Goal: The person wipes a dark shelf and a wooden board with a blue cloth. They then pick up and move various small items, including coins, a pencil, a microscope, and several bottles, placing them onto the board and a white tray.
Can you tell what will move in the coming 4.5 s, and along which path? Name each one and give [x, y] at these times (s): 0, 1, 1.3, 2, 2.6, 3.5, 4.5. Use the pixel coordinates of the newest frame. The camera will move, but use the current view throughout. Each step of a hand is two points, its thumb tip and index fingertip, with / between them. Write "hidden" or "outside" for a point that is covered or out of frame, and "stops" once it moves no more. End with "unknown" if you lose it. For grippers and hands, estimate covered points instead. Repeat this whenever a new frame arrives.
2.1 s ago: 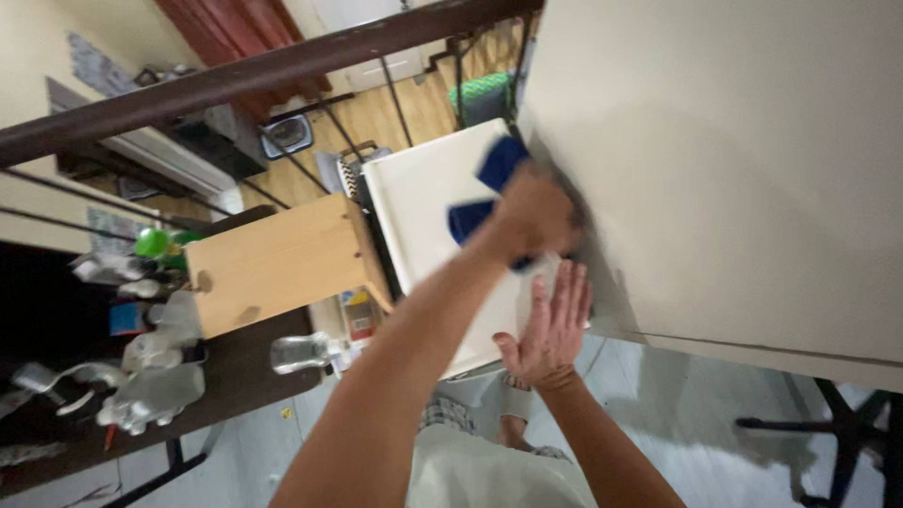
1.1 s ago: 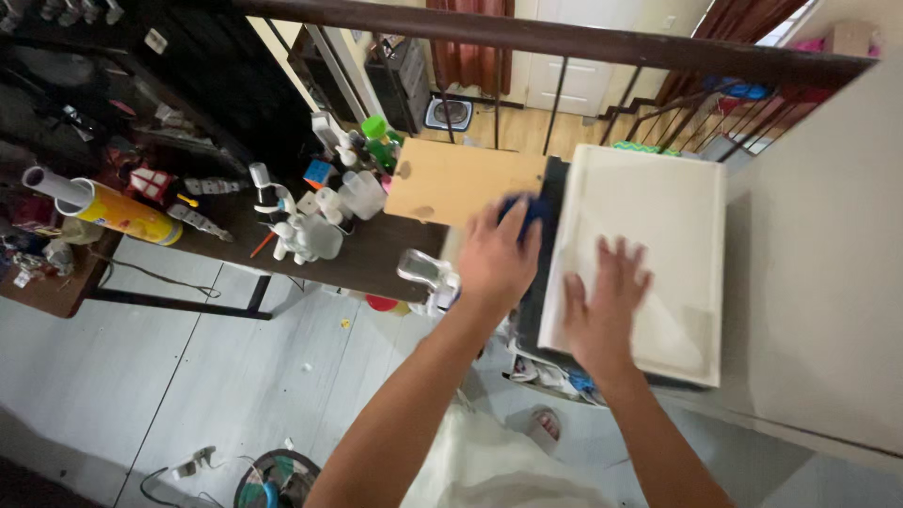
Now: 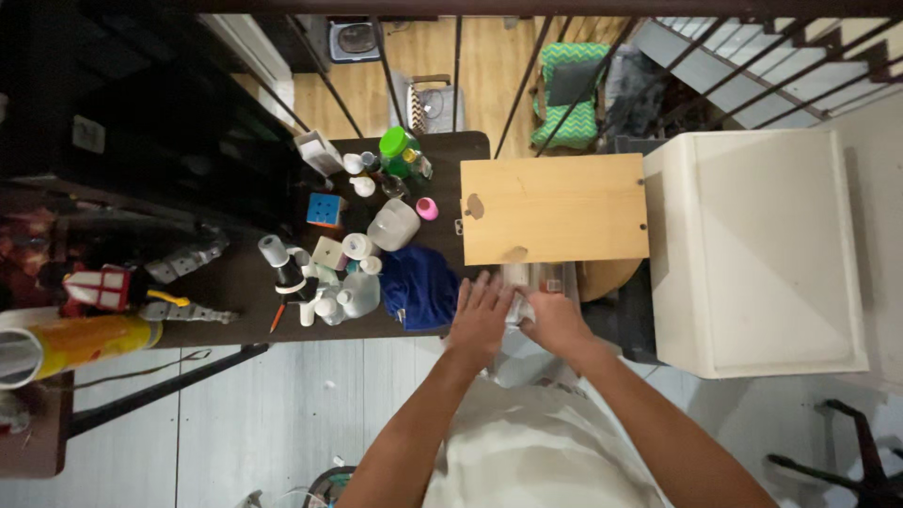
blue cloth: [419, 286] [419, 286] [427, 274] [543, 240] [556, 222] [637, 224] [545, 201]
clear bottle with white cap: [516, 306] [612, 262] [625, 238] [519, 188] [572, 201] [628, 182] [843, 127]
left hand: [501, 321]/[511, 284] [607, 298]/[601, 240] [459, 292]/[443, 264] [558, 254]/[529, 202] [552, 194]/[569, 181] [638, 215]/[600, 159] [569, 195]/[523, 155]
right hand: [526, 325]/[518, 288] [593, 280]/[594, 231] [670, 199]/[627, 193] [556, 194]/[521, 186] [620, 156]/[601, 145] [625, 191]/[619, 156] [799, 131]/[879, 117]

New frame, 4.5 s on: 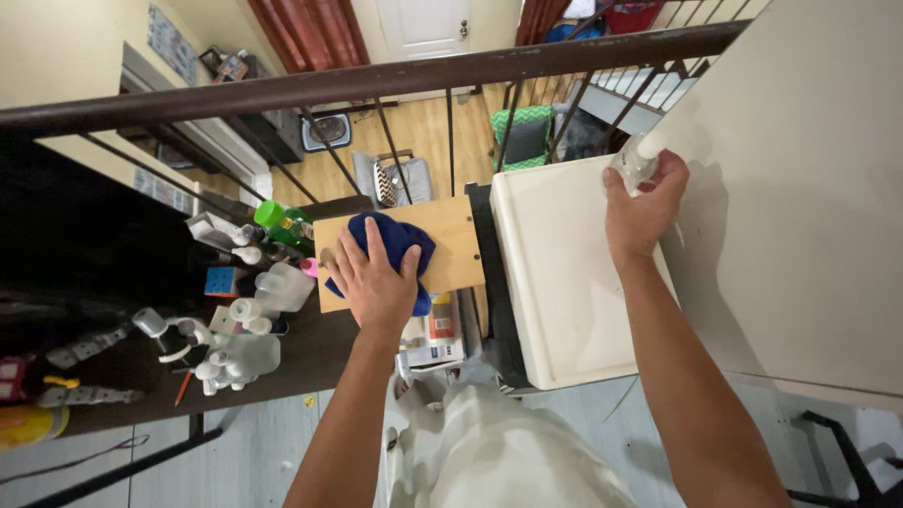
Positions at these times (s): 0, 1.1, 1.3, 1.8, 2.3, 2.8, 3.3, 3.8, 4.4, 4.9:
blue cloth: [389, 258] [309, 247] [299, 263] [307, 298] [332, 273] [403, 243] [418, 267] [336, 291] [492, 327] [611, 318]
small translucent plastic vial: hidden hidden hidden [332, 303] [323, 284] [388, 251] stops
pink bottle with red cap: [309, 267] [309, 267] [309, 267] [309, 267] [309, 267] [309, 267] hidden hidden [476, 322] [573, 274]
left hand: [417, 250]/[368, 221] [250, 289]/[221, 257] [240, 273]/[218, 255] [300, 316]/[293, 288] [322, 297]/[308, 271] [349, 261]/[326, 223] [304, 266]/[299, 260] [353, 302]/[340, 280] [472, 333]/[469, 298] [580, 291]/[567, 258]
right hand: [608, 171]/[663, 152] [330, 272]/[327, 237] [343, 258]/[346, 239] [349, 268]/[356, 268] [370, 292]/[397, 263] [411, 285]/[432, 233] [452, 272]/[473, 255] [379, 316]/[386, 290] [521, 320]/[499, 301] [592, 319]/[620, 307]

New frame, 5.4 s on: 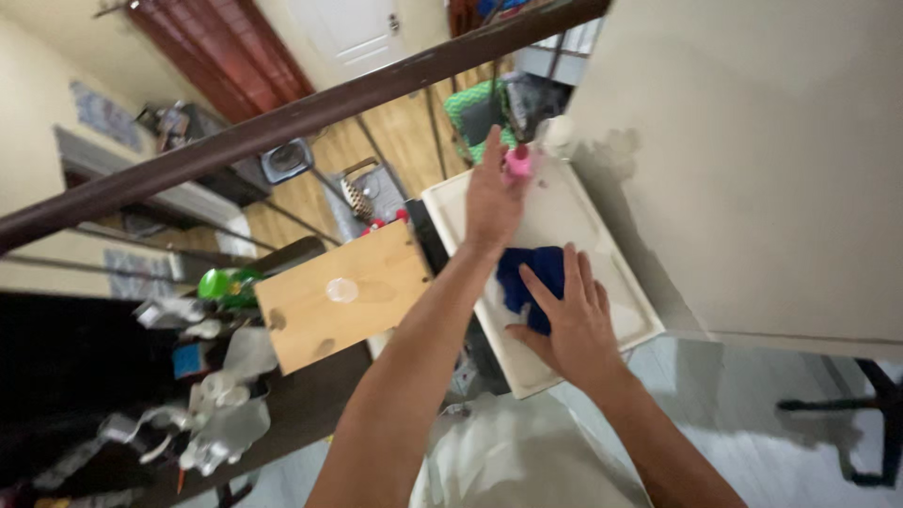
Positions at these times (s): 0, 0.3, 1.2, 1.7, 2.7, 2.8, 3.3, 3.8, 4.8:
blue cloth: [533, 282] [481, 274] [372, 328] [343, 321] [317, 313] [252, 328] [384, 312] [515, 304] [556, 298]
greenish bottle with yellow cap: hidden hidden [255, 276] [285, 295] [166, 310] [140, 302] [348, 320] [487, 301] [494, 233]
left hand: [529, 177]/[494, 128] [388, 249]/[369, 230] [258, 273]/[248, 273] [253, 291]/[254, 280] [169, 291]/[150, 284] [180, 317]/[169, 298] [340, 350]/[343, 309] [494, 322]/[472, 289] [499, 246]/[480, 224]
right hand: [513, 333]/[527, 275] [483, 286]/[491, 258] [373, 328]/[382, 299] [346, 318]/[355, 288] [322, 319]/[332, 279] [267, 366]/[279, 282] [379, 301]/[377, 265] [504, 279]/[499, 285] [514, 251]/[506, 217]

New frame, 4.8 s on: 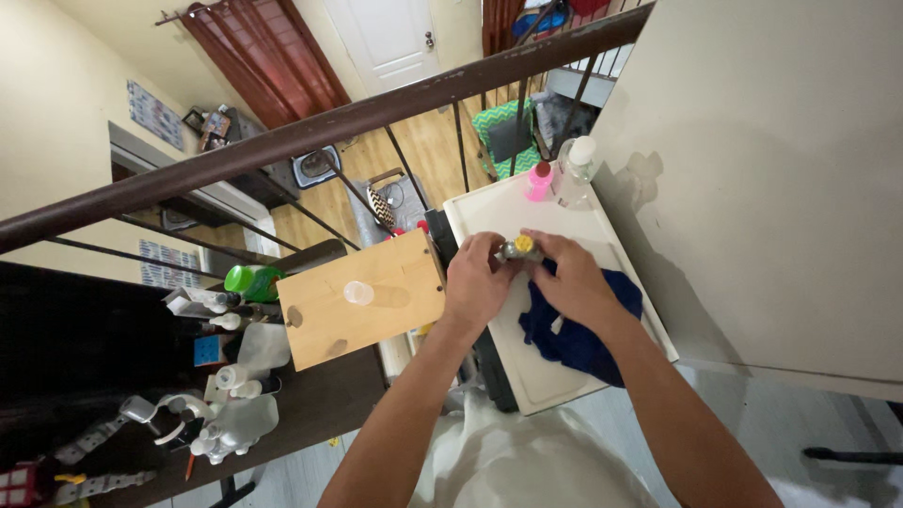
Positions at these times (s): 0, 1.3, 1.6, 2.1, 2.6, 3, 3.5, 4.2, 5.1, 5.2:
blue cloth: [586, 327] [586, 327] [586, 327] [586, 327] [586, 327] [586, 327] [586, 327] [559, 332] [538, 320] [542, 314]
greenish bottle with yellow cap: [514, 250] [538, 211] [558, 217] [571, 205] stops
frosted white plastic container: [264, 347] [264, 347] [264, 347] [264, 347] [264, 347] [262, 341] [216, 338] [463, 332] [498, 341] [503, 331]
left hand: [518, 263]/[500, 240] [535, 233]/[520, 203] [545, 231]/[540, 216] [564, 225]/[550, 210] [306, 331]/[295, 323] [267, 356]/[246, 341] [245, 344]/[191, 328] [474, 373]/[457, 308] [504, 342]/[493, 281] [498, 320]/[488, 268]
right hand: [533, 268]/[526, 234] [546, 242]/[558, 214] [560, 230]/[582, 207] [581, 231]/[594, 202] [384, 328]/[377, 318] [296, 428]/[276, 414] [420, 314]/[428, 288] [558, 327]/[567, 296] [577, 301]/[531, 289] [594, 297]/[527, 280]

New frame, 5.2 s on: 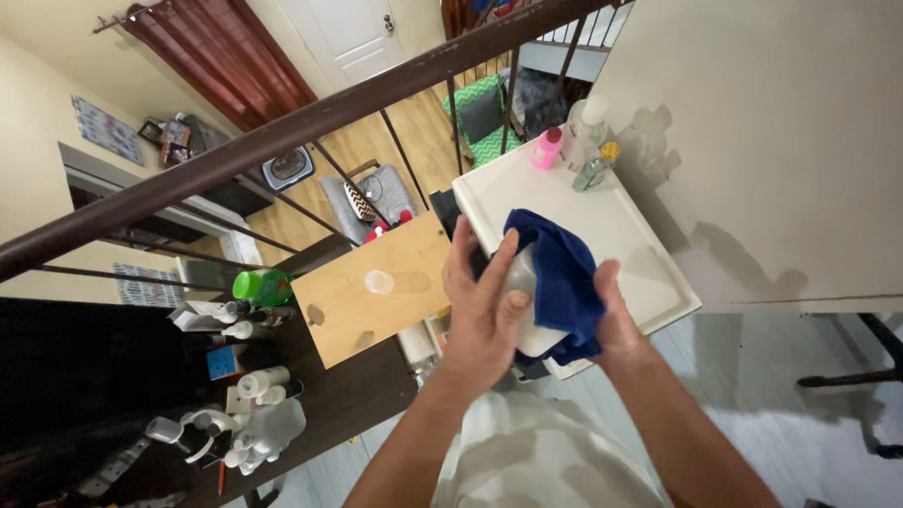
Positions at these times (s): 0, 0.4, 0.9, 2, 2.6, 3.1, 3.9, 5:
blue cloth: [562, 282] [577, 261] [540, 254] [746, 344] [624, 378] [382, 411] [273, 422] [485, 331]
frosted white plastic container: [531, 303] [538, 298] [500, 304] [643, 307] [686, 280] stops
clear spray bottle with white nozzle: hidden hidden hidden hidden hidden [283, 417] [284, 427] [446, 284]
left hand: [525, 292]/[508, 241] [544, 306]/[508, 254] [490, 304]/[474, 285] [637, 337]/[624, 280] [576, 307]/[526, 270] [293, 436]/[259, 445] [251, 453]/[248, 429] [444, 296]/[397, 272]
right hand: [617, 259]/[542, 249] [602, 234]/[566, 239] [524, 278]/[546, 262] [757, 385]/[790, 355] [674, 395]/[625, 375] [383, 417]/[388, 401] [302, 489]/[247, 426] [486, 291]/[468, 260]

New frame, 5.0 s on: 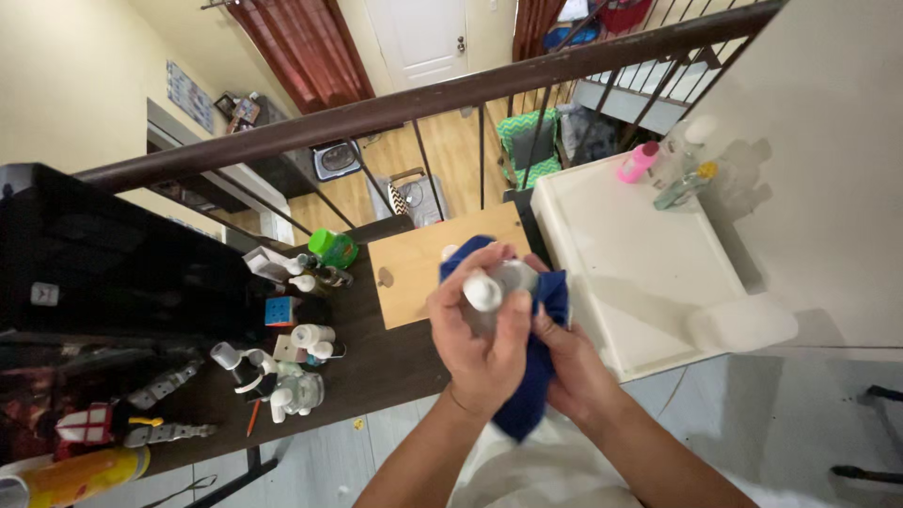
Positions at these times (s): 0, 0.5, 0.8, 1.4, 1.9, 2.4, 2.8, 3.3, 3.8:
blue cloth: [529, 346] [592, 254] [585, 341] [550, 320] [547, 327] [545, 315] [453, 342] [376, 373] [365, 371]
clear spray bottle with white nozzle: [497, 294] [538, 309] [561, 312] [670, 274] [678, 298] [724, 287] stops
small white bottle: [320, 350] [320, 350] [320, 350] [320, 350] [320, 350] [320, 350] [320, 350] [320, 350] [332, 366]
left hand: [519, 297]/[479, 266] [587, 307]/[573, 261] [611, 307]/[596, 254] [685, 297]/[700, 247] [719, 318]/[717, 274] [745, 322]/[735, 270] [545, 317]/[518, 294] [335, 378]/[308, 382] [342, 365]/[326, 364]
right hand: [542, 306]/[523, 275] [543, 368]/[592, 280] [609, 325]/[575, 285] [544, 344]/[587, 291] [532, 354]/[556, 299] [554, 342]/[548, 295] [479, 359]/[468, 320] [386, 389]/[376, 356] [371, 397]/[361, 343]

